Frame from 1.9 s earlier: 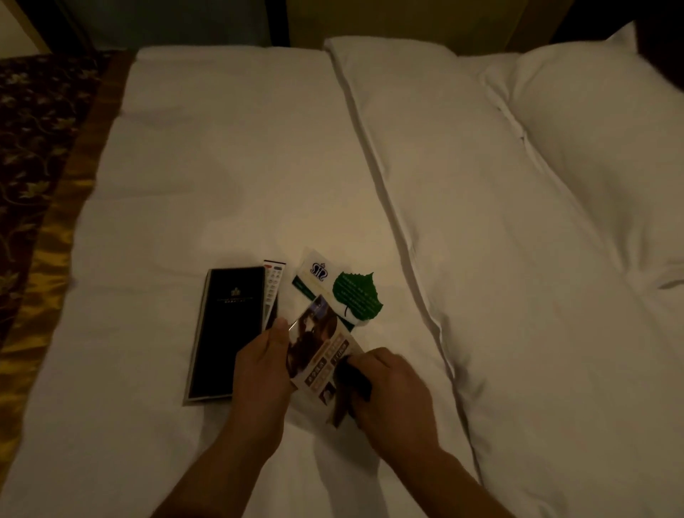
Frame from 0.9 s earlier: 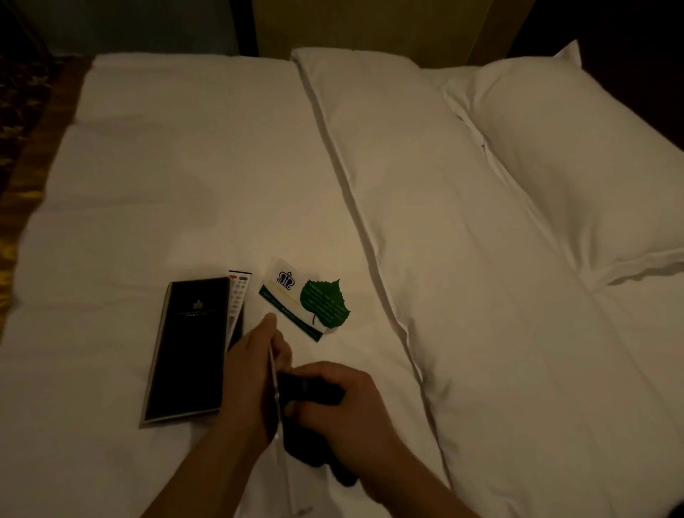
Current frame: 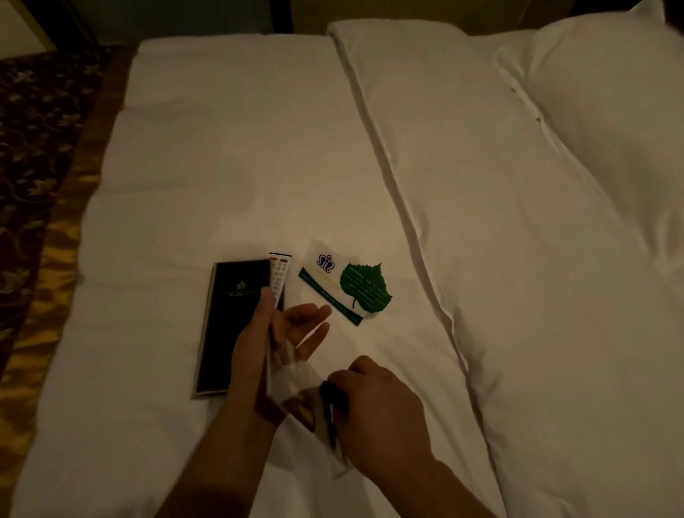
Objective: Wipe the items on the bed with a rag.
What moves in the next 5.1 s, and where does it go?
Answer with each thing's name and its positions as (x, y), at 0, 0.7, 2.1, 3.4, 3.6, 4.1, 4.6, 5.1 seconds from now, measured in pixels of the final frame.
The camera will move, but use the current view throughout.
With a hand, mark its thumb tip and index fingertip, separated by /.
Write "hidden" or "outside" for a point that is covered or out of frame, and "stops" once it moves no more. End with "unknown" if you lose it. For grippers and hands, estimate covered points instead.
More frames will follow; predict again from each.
clear acrylic advertising stand: (291, 393) (170, 407) (147, 404) stops
black hotel folder with paper insert: (232, 326) (232, 326) (265, 362) (256, 380) (247, 384) (257, 421) (251, 441) (247, 443)
dark rag: (332, 408) (320, 423) (315, 313) (263, 439) (307, 418) (330, 329) (323, 362) (325, 425)
left hand: (274, 289)/(309, 315) (89, 315)/(135, 359) (279, 373)/(264, 334) (207, 346)/(250, 352) (197, 353)/(235, 353) (242, 394)/(251, 380) (252, 421)/(251, 404) (232, 400)/(264, 397)
right hand: (326, 393)/(320, 385) (310, 403)/(290, 401) (303, 292)/(284, 271) (259, 471)/(239, 463) (307, 445)/(287, 416) (322, 312)/(313, 294) (316, 350)/(297, 333) (285, 397)/(278, 368)

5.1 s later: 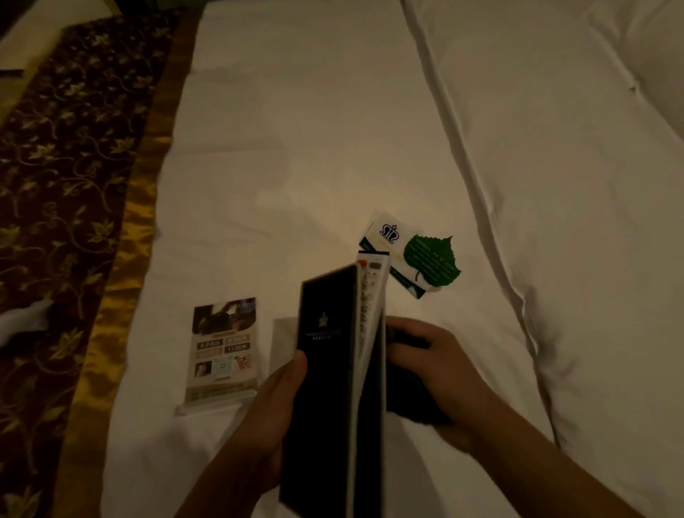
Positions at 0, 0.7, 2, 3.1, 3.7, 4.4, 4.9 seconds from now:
black hotel folder with paper insert: (329, 393) (366, 403) (363, 380) (339, 345) (354, 338) stops
white sign with green leaf: (409, 254) (409, 254) (409, 254) (409, 254) (414, 254) (438, 283) (432, 278)
dark rag: (409, 385) (394, 317) (373, 355) (438, 352) (457, 328) (482, 294) (431, 296)
left hand: (316, 351)/(335, 355) (355, 443)/(357, 389) (341, 342)/(370, 353) (366, 349)/(342, 304) (404, 241)/(362, 221) (400, 262)/(409, 258) (398, 261)/(423, 264)
right hand: (370, 354)/(361, 326) (380, 319)/(368, 285) (353, 348)/(344, 328) (429, 324)/(425, 310) (450, 297)/(446, 286) (470, 270)/(481, 254) (421, 287)/(414, 264)

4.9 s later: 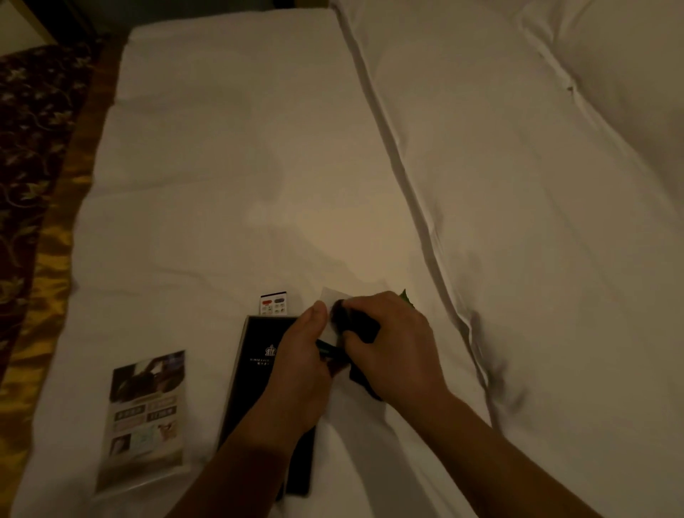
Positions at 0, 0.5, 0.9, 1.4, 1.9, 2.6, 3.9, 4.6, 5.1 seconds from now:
white sign with green leaf: (353, 326) (363, 326) (372, 329) (344, 337) (345, 346) (326, 338) (320, 400) (378, 377) (406, 377)
dark rag: (359, 342) (348, 359) (331, 376) (415, 382) (438, 404) (345, 398) (412, 445) (506, 445) (553, 469)
left hand: (323, 304)/(351, 304) (311, 314)/(337, 314) (318, 321)/(351, 328) (291, 321)/(311, 313) (287, 324)/(297, 309) (324, 343)/(365, 344) (341, 354)/(344, 360) (349, 349)/(334, 342) (362, 348)/(352, 335)
right hand: (348, 332)/(339, 306) (342, 364)/(329, 338) (324, 376)/(309, 352) (406, 358)/(400, 332) (426, 367)/(403, 333) (335, 366)/(325, 339) (405, 409)/(400, 396) (496, 412)/(500, 392) (540, 431)/(546, 412)

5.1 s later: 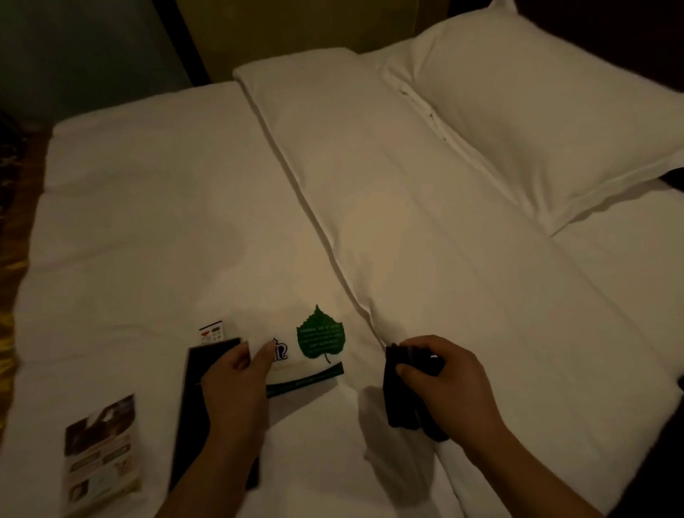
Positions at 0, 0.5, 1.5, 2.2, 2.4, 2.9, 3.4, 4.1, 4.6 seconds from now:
white sign with green leaf: (299, 355) (380, 363) outside outside outside outside outside outside outside
dark rag: (407, 391) (481, 435) outside outside outside outside stops
left hand: (273, 345)/(266, 338) (347, 343)/(349, 343) outside outside outside outside outside outside outside
right hand: (401, 368)/(397, 352) (484, 417)/(483, 389) outside outside outside outside outside outside outside

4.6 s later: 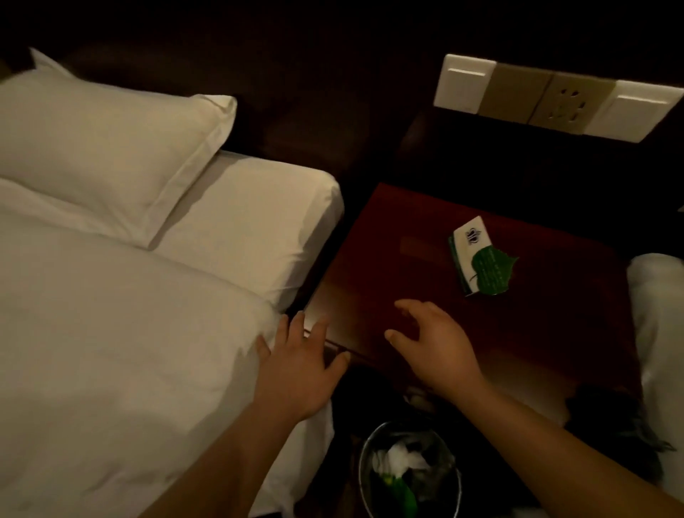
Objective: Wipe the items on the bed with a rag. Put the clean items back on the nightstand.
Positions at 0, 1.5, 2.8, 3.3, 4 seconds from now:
clear acrylic advertising stand: hidden outside outside outside (50, 444)
black hotel folder with paper insert: hidden outside outside outside (230, 417)
left hand: (346, 349)/(325, 312) outside outside outside (117, 428)/(62, 369)
right hand: (387, 328)/(396, 297) outside outside outside (249, 423)/(272, 437)

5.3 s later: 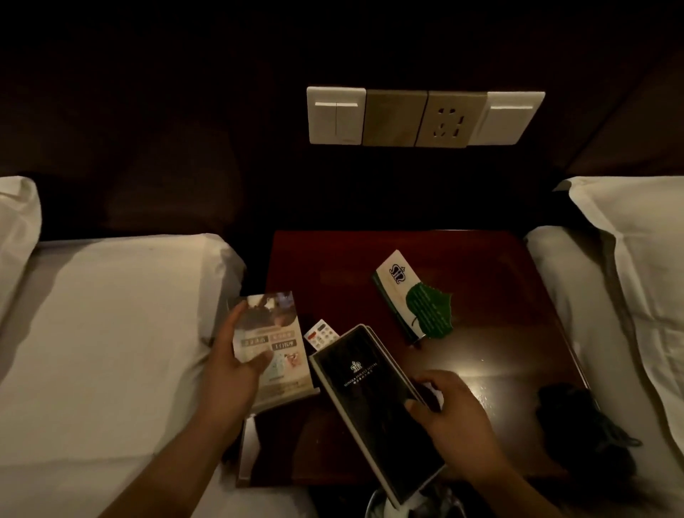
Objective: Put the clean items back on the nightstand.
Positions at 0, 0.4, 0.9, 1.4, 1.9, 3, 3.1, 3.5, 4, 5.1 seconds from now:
clear acrylic advertising stand: (273, 351) (285, 313) (300, 248) (304, 246) (309, 250) (310, 228) stops
black hotel folder with paper insert: (377, 412) (380, 411) (374, 391) stops
white sign with green leaf: (411, 299) (411, 299) (411, 299) (411, 299) (412, 298) (409, 298) (409, 298) (409, 298) (398, 277) (385, 249)
left hand: (267, 353)/(247, 302) (276, 317)/(273, 296) (296, 255)/(292, 241) (277, 224)/(272, 215) (286, 213)/(290, 218) (299, 201)/(313, 196) (300, 201)/(311, 198) (282, 214)/(277, 181) (371, 348)/(362, 330) (370, 341)/(371, 323)
right hand: (406, 400)/(408, 382) (384, 371)/(380, 353) (382, 384)/(376, 367) (399, 362)/(395, 345) (425, 306)/(447, 285) (431, 311)/(438, 288) (432, 310)/(436, 290) (429, 308)/(445, 275) (432, 268)/(426, 242) (411, 239)/(412, 210)

